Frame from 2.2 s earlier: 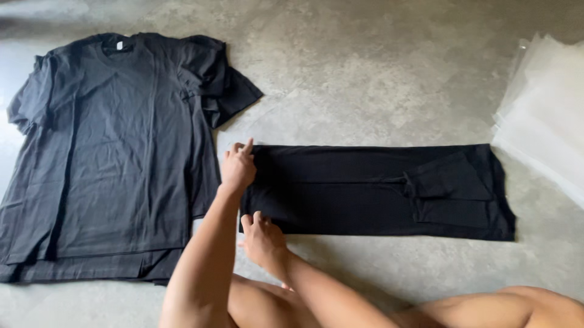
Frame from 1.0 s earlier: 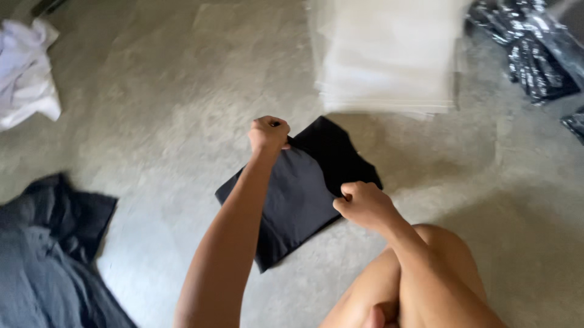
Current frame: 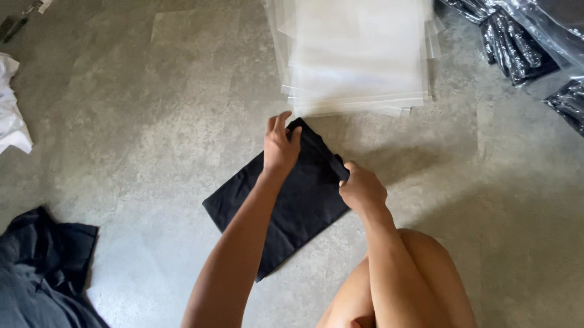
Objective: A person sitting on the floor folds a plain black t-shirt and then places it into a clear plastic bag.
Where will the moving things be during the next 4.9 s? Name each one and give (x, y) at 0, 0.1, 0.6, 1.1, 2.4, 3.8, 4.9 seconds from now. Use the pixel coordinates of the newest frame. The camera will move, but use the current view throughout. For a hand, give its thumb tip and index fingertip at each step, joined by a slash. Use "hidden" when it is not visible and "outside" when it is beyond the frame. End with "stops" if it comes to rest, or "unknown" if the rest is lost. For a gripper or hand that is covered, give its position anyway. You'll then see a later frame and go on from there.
folded black t-shirt: (283, 200) (285, 201) (271, 220) (267, 222) (254, 235) (253, 238) (226, 258)
left hand: (299, 127)/(290, 112) (294, 152)/(286, 135) (256, 245)/(227, 228) (231, 248)/(215, 226) (237, 271)/(214, 254) (245, 294)/(241, 284) (193, 285)/(175, 272)
right hand: (342, 182)/(347, 167) (343, 177)/(349, 169) (287, 212)/(282, 189) (197, 267)/(185, 242) (298, 209)/(291, 183) (312, 229)/(323, 201) (231, 246)/(222, 227)

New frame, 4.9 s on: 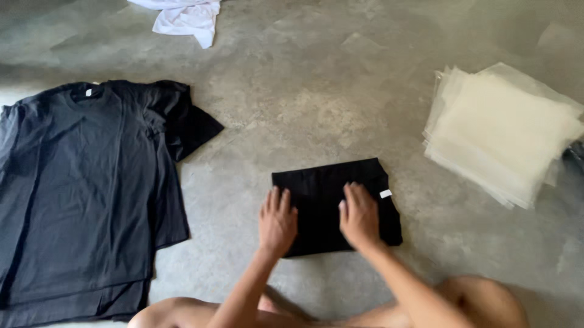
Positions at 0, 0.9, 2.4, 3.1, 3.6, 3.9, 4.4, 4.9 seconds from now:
clear plastic bag: hidden hidden hidden hidden hidden hidden (503, 140) (469, 169)
left hand: (294, 210)/(287, 192) (300, 218)/(284, 199) (317, 231)/(314, 207) (328, 238)/(298, 249) (334, 236)/(318, 210) (331, 237)/(318, 209) (337, 237)/(319, 209) (337, 237)/(319, 210)
right hand: (342, 203)/(345, 185) (361, 214)/(372, 192) (332, 230)/(330, 206) (373, 213)/(380, 193) (339, 208)/(359, 181) (333, 219)/(352, 194) (473, 184)/(490, 165) (429, 205)/(427, 194)

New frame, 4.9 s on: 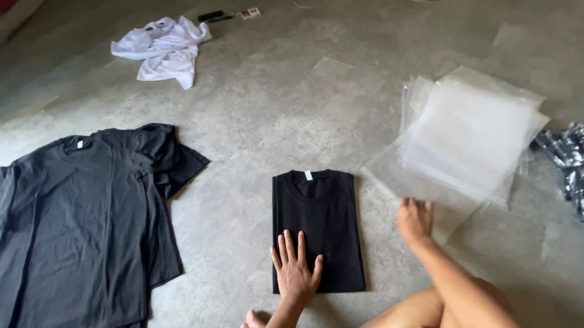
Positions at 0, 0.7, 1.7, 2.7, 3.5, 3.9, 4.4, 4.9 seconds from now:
folded black t-shirt: (318, 232) (310, 238) (310, 238) (343, 242) (345, 248) (347, 249) (347, 248) (338, 254)
clear plastic bag: (438, 173) (311, 220) (292, 206) (245, 204) (251, 199) (251, 199) (253, 192) (252, 202)
left hand: (321, 256)/(300, 232) (278, 257)/(271, 233) (287, 260)/(279, 246) (271, 257)/(251, 242) (343, 257)/(339, 231) (300, 253)/(301, 239) (264, 249)/(267, 247) (279, 246)/(278, 248)
right hand: (408, 212)/(405, 201) (296, 268)/(285, 266) (334, 244)/(365, 231) (375, 231)/(387, 229) (341, 226)/(351, 222) (341, 228)/(351, 227) (337, 233)/(349, 234) (330, 239)/(338, 243)

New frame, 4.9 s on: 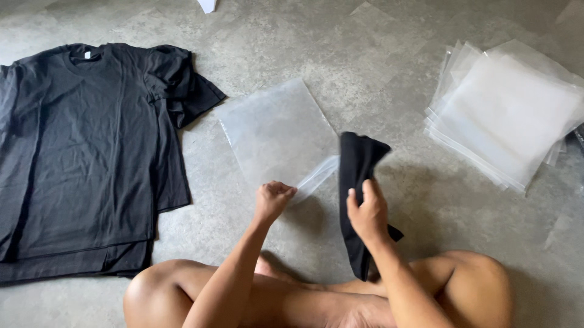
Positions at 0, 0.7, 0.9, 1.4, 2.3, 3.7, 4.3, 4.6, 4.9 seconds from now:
folded black t-shirt: (362, 204) (330, 218) (337, 211) (329, 209) (328, 162) (320, 169) stops
clear plastic bag: (276, 141) (277, 157) (291, 172) (316, 161) (322, 169) (321, 171) (320, 176) (322, 171) (323, 169)
left hand: (295, 191)/(294, 193) (313, 199)/(312, 202) (332, 229)/(329, 238) (289, 184)/(285, 182) (326, 216)/(307, 191) (308, 209)/(306, 192) (317, 205)/(314, 179) (330, 165)/(317, 145) (318, 146)/(310, 134)
right hand: (353, 191)/(360, 195) (312, 215)/(309, 202) (340, 218)/(336, 210) (309, 195)/(328, 175) (312, 140)/(327, 132) (338, 201)/(342, 185) (325, 221)/(325, 191) (322, 213)/(329, 189) (322, 212)/(325, 188)

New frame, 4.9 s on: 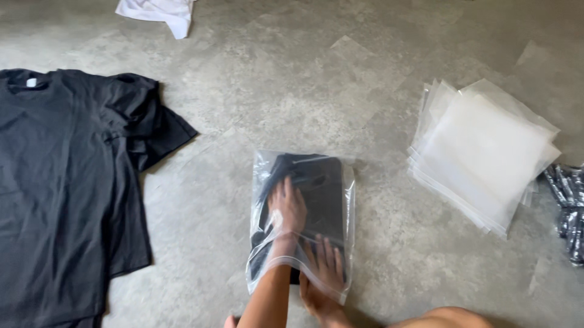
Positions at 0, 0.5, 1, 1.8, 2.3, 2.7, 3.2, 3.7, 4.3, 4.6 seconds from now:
folded black t-shirt: (302, 217) (302, 218) (303, 218) (304, 219) (303, 225) (304, 226) (303, 227) (305, 224) (304, 231) (301, 227)
clear plastic bag: (302, 221) (302, 221) (303, 221) (306, 225) (305, 232) (305, 234) (306, 233) (307, 229) (304, 238) (302, 233)
left hand: (296, 190)/(288, 177) (295, 177)/(277, 161) (301, 174)/(276, 159) (297, 252)/(285, 228) (290, 271)/(271, 245) (295, 271)/(284, 246) (307, 283)/(286, 248) (304, 278)/(285, 244) (306, 316)/(296, 280) (287, 322)/(269, 285)
right hand: (302, 269)/(305, 242) (304, 269)/(307, 241) (305, 269)/(308, 243) (313, 264)/(317, 241) (302, 269)/(311, 242) (294, 270)/(298, 242) (305, 262)/(307, 236) (303, 268)/(313, 241) (304, 304)/(309, 271) (309, 306)/(311, 274)

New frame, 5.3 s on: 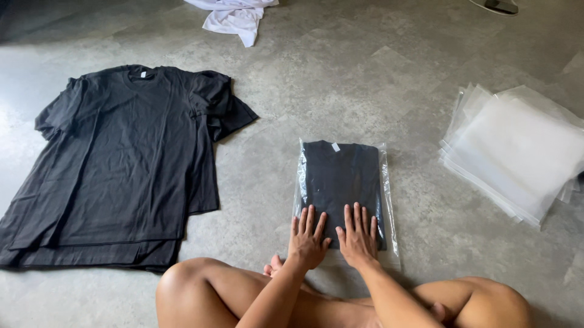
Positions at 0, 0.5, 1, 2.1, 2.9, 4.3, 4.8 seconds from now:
folded black t-shirt: (342, 195) (342, 196) (343, 196) (344, 194) (341, 193) (341, 172) (341, 172)
clear plastic bag: (344, 200) (345, 202) (345, 200) (345, 198) (343, 199) (343, 178) (343, 178)
left hand: (330, 240)/(324, 213) (331, 252)/(326, 223) (326, 205)/(321, 184) (332, 164)/(315, 143) (322, 243)/(320, 203) (322, 229)/(332, 206) (326, 238)/(332, 215)
right hand: (338, 229)/(346, 207) (336, 228)/(341, 206) (336, 205)/(340, 188) (349, 157)/(351, 143) (356, 225)/(358, 209) (355, 229)/(364, 203) (350, 242)/(355, 216)

